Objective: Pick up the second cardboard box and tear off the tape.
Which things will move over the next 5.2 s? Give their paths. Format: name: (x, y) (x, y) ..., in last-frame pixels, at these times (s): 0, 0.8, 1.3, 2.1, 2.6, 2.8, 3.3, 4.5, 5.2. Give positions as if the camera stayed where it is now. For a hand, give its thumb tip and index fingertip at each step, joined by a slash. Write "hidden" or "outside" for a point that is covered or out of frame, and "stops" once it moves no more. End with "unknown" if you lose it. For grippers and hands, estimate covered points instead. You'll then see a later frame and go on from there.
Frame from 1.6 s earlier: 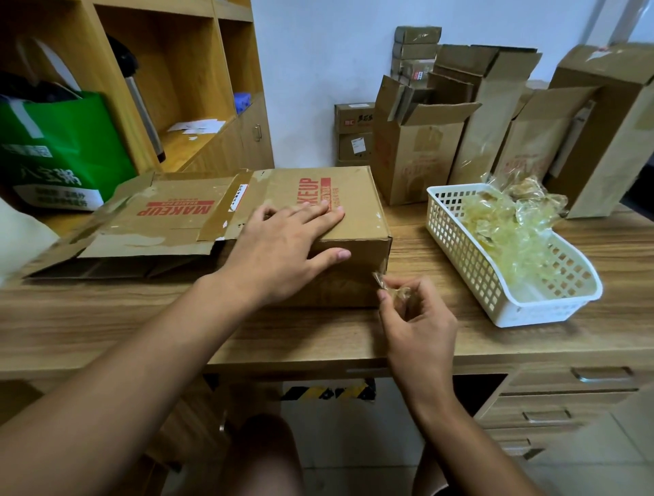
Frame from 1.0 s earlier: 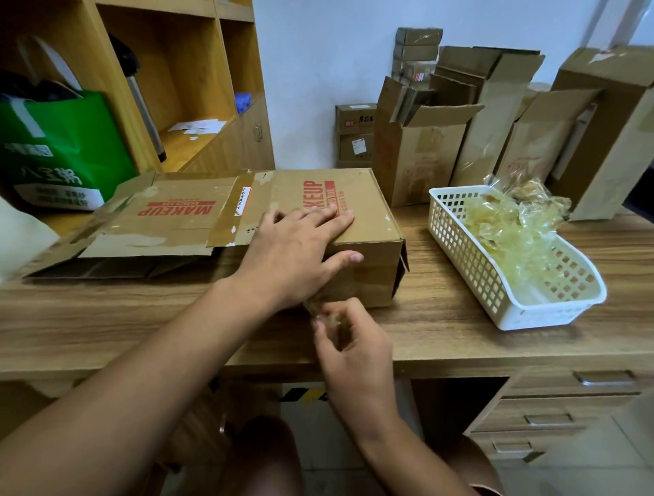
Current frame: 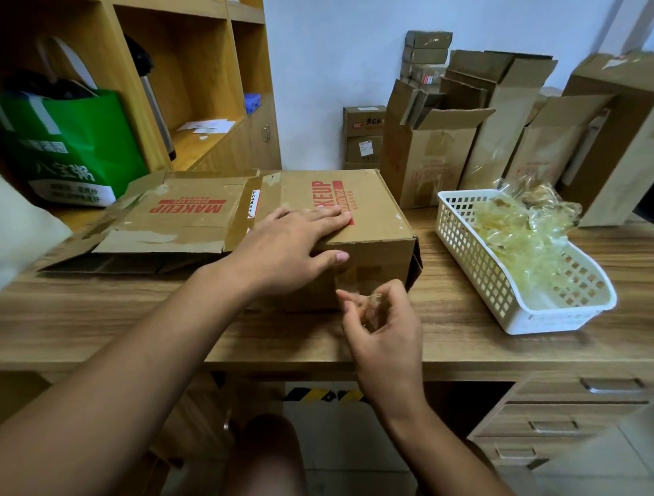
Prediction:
strip of clear yellowish packing tape: (370, 306) (370, 289) (360, 297) (371, 308) (379, 302) (374, 301) (373, 299) (367, 272) (379, 249)
left hand: (347, 250)/(353, 204) (328, 251)/(346, 207) (332, 252)/(348, 207) (332, 254)/(347, 208) (333, 255)/(349, 209) (332, 255)/(351, 212) (365, 308)/(363, 272) (358, 262)/(350, 275) (373, 256)/(381, 266)
right hand: (347, 302)/(364, 313) (352, 301)/(373, 279) (341, 313)/(351, 299) (382, 316)/(372, 302) (380, 307)/(379, 305) (391, 305)/(374, 295) (388, 294)/(368, 280) (417, 270)/(386, 273) (386, 277)/(389, 212)

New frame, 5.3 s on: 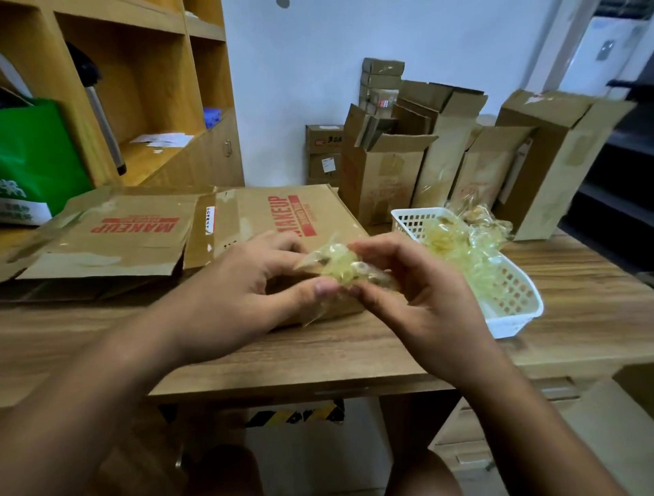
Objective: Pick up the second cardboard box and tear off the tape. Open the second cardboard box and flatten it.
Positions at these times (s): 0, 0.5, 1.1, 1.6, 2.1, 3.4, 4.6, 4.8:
brown cardboard box with red MAKEUP print: (286, 240) (286, 240) (286, 240) (292, 251) (296, 252) (298, 251) (300, 242) (299, 241)
strip of clear yellowish packing tape: (340, 268) (491, 207) (481, 254) (475, 255) stops
left hand: (332, 283)/(342, 281) (287, 233)/(289, 230) (266, 236)/(269, 228) (267, 270)/(280, 229) (240, 268)/(273, 234) (287, 334)/(295, 259) (258, 295)/(273, 247) (258, 284)/(280, 245)
right hand: (352, 290)/(350, 249) (491, 216)/(509, 189) (515, 282)/(470, 256) (507, 268)/(484, 213) (442, 263)/(417, 215) (339, 310)/(334, 253) (361, 284)/(346, 252) (360, 280)/(340, 249)

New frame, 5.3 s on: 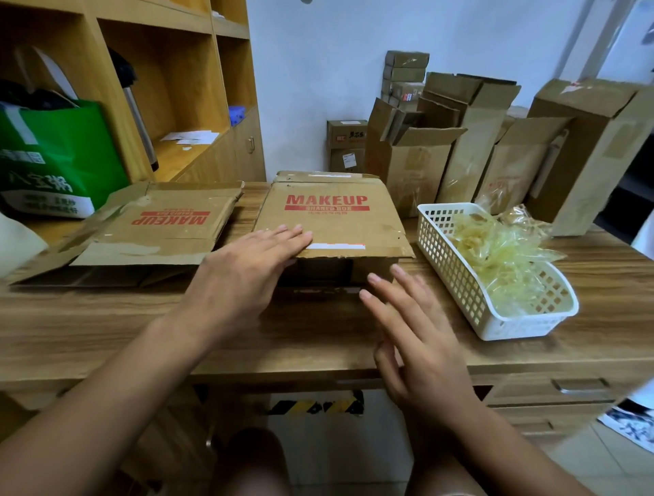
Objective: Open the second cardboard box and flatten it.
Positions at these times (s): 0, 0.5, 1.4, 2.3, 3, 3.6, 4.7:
left hand: (285, 260)/(308, 231) (289, 255)/(309, 227) (292, 249)/(314, 222) (287, 258)/(287, 226) (287, 259)/(287, 224) (266, 288)/(290, 219) (302, 295)/(287, 218)
right hand: (385, 332)/(365, 292) (332, 349)/(334, 315) (312, 321)/(293, 277) (378, 294)/(390, 268) (345, 274)/(387, 238) (412, 307)/(392, 248) (388, 225)/(382, 227)

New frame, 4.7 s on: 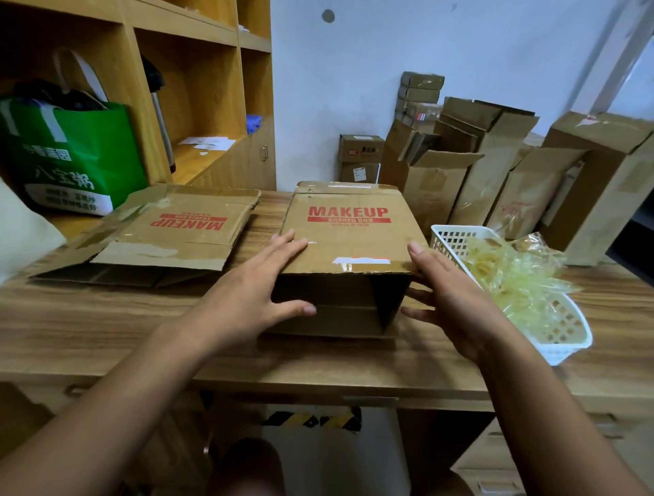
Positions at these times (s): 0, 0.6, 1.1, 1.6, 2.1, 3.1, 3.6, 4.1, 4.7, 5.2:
brown cardboard box with red MAKEUP print: (347, 251) (344, 256) (357, 257) (358, 261) (341, 258) (344, 273) (335, 286) (343, 300) (363, 294) (360, 283)
left hand: (318, 308)/(307, 231) (257, 284)/(304, 238) (310, 303)/(314, 241) (317, 303)/(305, 244) (295, 278)/(279, 231) (351, 293)/(346, 243) (301, 282)/(315, 267) (300, 270)/(314, 263) (333, 286)/(344, 247) (348, 316)/(370, 273)
right hand: (407, 245)/(398, 246) (414, 315)/(407, 270) (430, 257)/(411, 260) (429, 271)/(424, 250) (413, 266)/(403, 234) (414, 300)/(398, 258) (429, 288)/(403, 238) (412, 340)/(412, 274) (426, 345)/(417, 308) (439, 329)/(414, 289)

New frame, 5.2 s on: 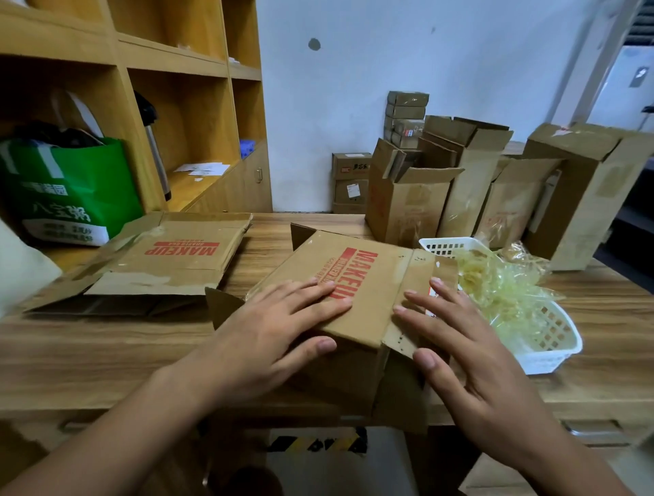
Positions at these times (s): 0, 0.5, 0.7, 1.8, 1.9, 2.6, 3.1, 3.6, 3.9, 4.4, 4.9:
brown cardboard box with red MAKEUP print: (342, 302) (355, 299) (354, 297) (345, 302) (345, 301) (340, 300) (327, 300) (326, 304) (319, 306) (314, 328) (316, 329)
left hand: (332, 336)/(353, 291) (303, 303)/(324, 284) (288, 290)/(313, 274) (315, 299)/(331, 270) (314, 296)/(331, 271) (315, 311)/(338, 277) (299, 314)/(324, 279) (264, 354)/(308, 282) (282, 300)/(298, 292) (293, 359)/(302, 322) (287, 358)/(282, 317)
right hand: (418, 344)/(395, 305) (366, 382)/(364, 337) (327, 359)/(339, 325) (342, 356)/(344, 308) (340, 351)/(337, 308) (373, 373)/(360, 355) (394, 309)/(405, 282) (429, 313)/(413, 300) (428, 322)/(411, 296) (370, 344)/(367, 306) (370, 338)/(368, 322)

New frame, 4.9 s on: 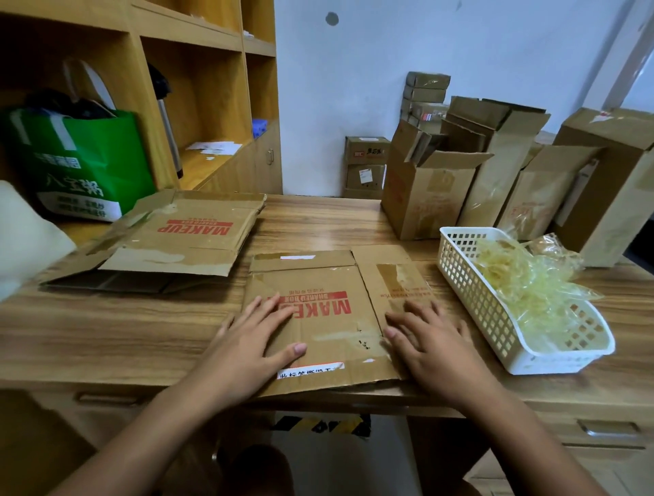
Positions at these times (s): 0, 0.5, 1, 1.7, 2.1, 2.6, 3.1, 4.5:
brown cardboard box with red MAKEUP print: (332, 315) (339, 309) (325, 283) (209, 216) (180, 233) (188, 251) (185, 251) (164, 231)
left hand: (303, 343)/(297, 301) (276, 312)/(260, 273) (241, 304)/(233, 255) (124, 221)/(118, 186) (111, 232)/(108, 208) (142, 250)/(144, 236) (158, 254)/(154, 238) (189, 235)/(207, 220)
right hand: (388, 327)/(385, 311) (400, 305)/(435, 289) (389, 300)/(430, 240) (280, 205)/(299, 176) (239, 217)/(256, 208) (242, 239)/(255, 228) (209, 252)/(228, 232) (289, 223)/(285, 199)

